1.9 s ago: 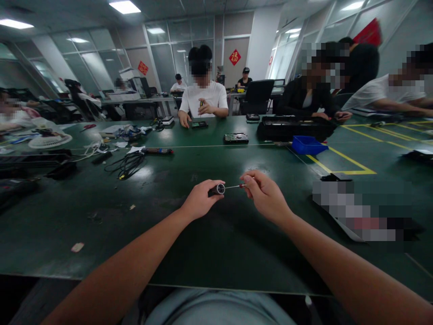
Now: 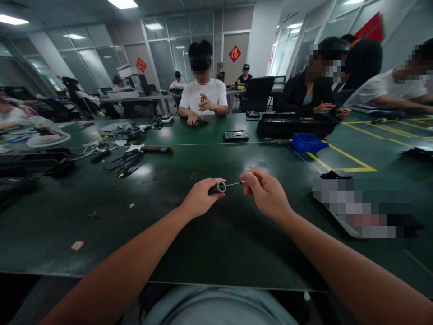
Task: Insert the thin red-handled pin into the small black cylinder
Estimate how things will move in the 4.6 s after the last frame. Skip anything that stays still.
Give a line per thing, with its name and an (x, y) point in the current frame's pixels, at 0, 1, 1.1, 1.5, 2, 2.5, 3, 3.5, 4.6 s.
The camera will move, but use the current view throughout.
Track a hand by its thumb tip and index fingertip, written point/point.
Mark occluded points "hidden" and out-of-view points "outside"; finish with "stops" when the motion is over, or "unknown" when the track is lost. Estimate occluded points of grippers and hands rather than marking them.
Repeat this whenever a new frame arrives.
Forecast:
right hand: (245, 174)/(240, 180) (243, 177)/(237, 181) (242, 177)/(239, 177) (244, 175)/(240, 181) (243, 176)/(241, 178) (247, 177)/(244, 178) (248, 168)/(245, 175) (250, 169)/(246, 173) (242, 177)/(239, 178)

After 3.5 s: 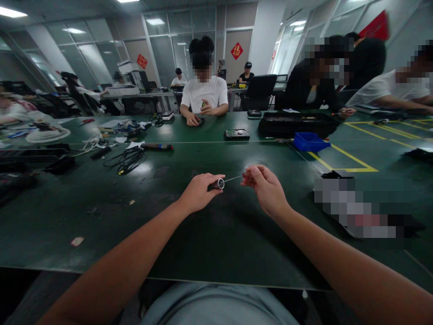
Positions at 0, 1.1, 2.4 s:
right hand: (252, 167)/(247, 171) (243, 176)/(240, 176) (252, 171)/(248, 171)

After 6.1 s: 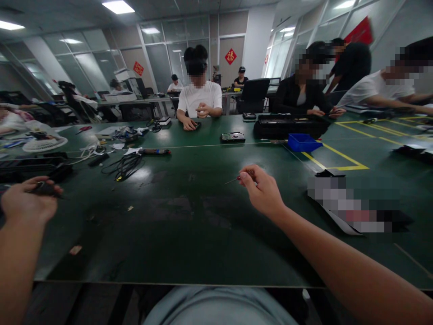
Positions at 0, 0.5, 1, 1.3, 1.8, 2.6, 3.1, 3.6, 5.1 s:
thin red-handled pin tool: (239, 178) (241, 180) (242, 187) (242, 180) (241, 181) (241, 178) (238, 184) (238, 185) (241, 179)
small black cylinder with silver rim: hidden (184, 172) (219, 191) stops

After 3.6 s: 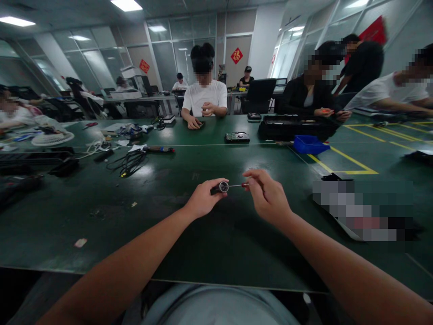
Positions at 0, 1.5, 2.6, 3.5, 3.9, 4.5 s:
small black cylinder with silver rim: (221, 188) (222, 189) (207, 173) (218, 192) (218, 193) (180, 168)
left hand: (226, 195)/(229, 182) (226, 196)/(229, 184) (215, 173)/(214, 171) (223, 199)/(227, 191) (223, 200)/(225, 196) (192, 170)/(191, 169)
right hand: (250, 180)/(242, 177) (253, 172)/(248, 175) (251, 172)/(248, 175) stops

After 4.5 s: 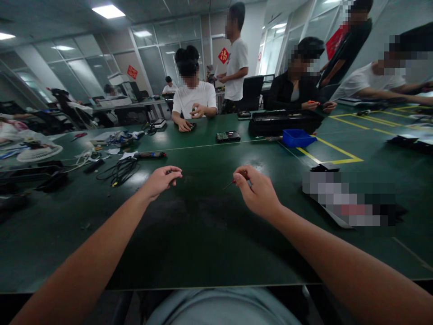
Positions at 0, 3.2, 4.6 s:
small black cylinder with silver rim: hidden (34, 199) (209, 189)
left hand: (182, 174)/(182, 172) (34, 197)/(42, 192) (212, 196)/(216, 185)

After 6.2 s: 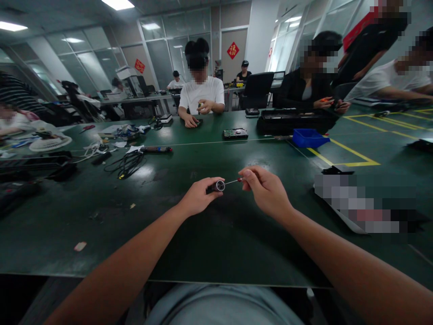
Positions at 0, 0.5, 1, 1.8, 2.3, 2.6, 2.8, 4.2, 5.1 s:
right hand: (244, 171)/(239, 177) (243, 174)/(238, 178) (246, 168)/(244, 172) (248, 168)/(245, 171) (239, 175)/(241, 177) (241, 174)/(239, 179) (242, 174)/(237, 174) (250, 163)/(247, 172) (243, 174)/(241, 177)

